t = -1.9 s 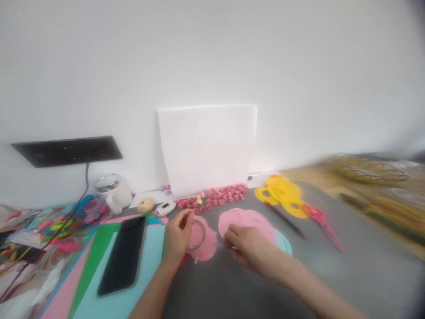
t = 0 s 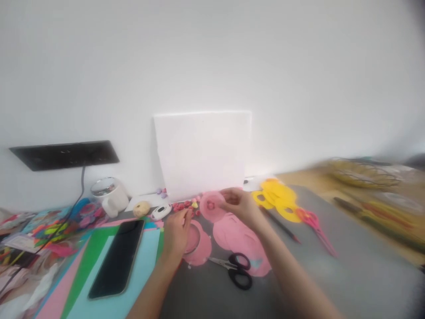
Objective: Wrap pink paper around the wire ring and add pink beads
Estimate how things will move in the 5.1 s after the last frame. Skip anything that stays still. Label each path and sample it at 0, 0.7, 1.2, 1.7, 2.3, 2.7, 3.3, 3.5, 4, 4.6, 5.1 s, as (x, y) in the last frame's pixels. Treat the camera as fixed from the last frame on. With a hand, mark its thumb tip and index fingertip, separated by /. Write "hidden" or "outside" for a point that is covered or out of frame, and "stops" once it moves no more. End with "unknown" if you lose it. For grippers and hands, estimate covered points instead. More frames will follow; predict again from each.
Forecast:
pink paper spiral: (212, 206) (211, 207) (200, 226) (202, 229) (200, 230) stops
left hand: (191, 211)/(194, 210) (138, 234)/(133, 215) (199, 204)/(201, 210) (201, 212)/(199, 212) (198, 212)/(195, 217) (199, 214)/(199, 221) (198, 211)/(196, 216) stops
right hand: (217, 204)/(218, 197) (218, 195)/(216, 195) (202, 208)/(200, 209) (201, 211)/(201, 213) (203, 210)/(202, 214) (201, 213)/(202, 219) (204, 213)/(199, 213) (203, 216)/(199, 212) (204, 210)/(200, 215) stops

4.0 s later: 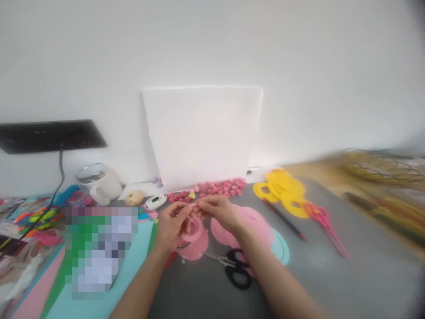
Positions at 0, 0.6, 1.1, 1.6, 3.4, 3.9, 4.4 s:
pink paper spiral: (192, 229) (192, 229) (193, 229) (194, 228) (198, 220) stops
right hand: (200, 204)/(195, 209) (199, 204)/(194, 208) (198, 205)/(197, 209) (201, 206)/(197, 198) (203, 201)/(202, 198) stops

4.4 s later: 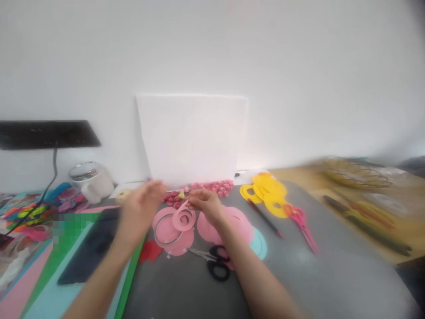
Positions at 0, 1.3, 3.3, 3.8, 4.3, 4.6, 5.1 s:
pink paper spiral: (184, 218) (182, 223) (181, 239) (181, 239) (182, 238) (180, 239) (185, 234)
right hand: (190, 198)/(190, 195) (183, 217)/(187, 207) unknown

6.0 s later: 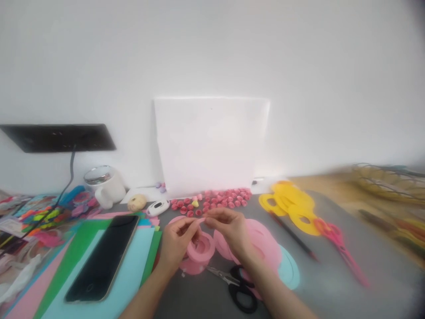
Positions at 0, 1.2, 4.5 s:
pink paper spiral: (201, 246) (200, 246) (199, 229)

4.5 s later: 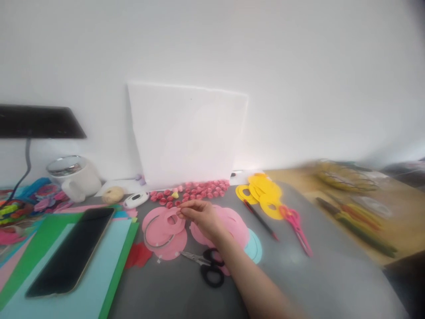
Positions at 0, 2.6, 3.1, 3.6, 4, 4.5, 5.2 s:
pink paper spiral: (173, 221) (169, 221) (178, 229) (175, 232) stops

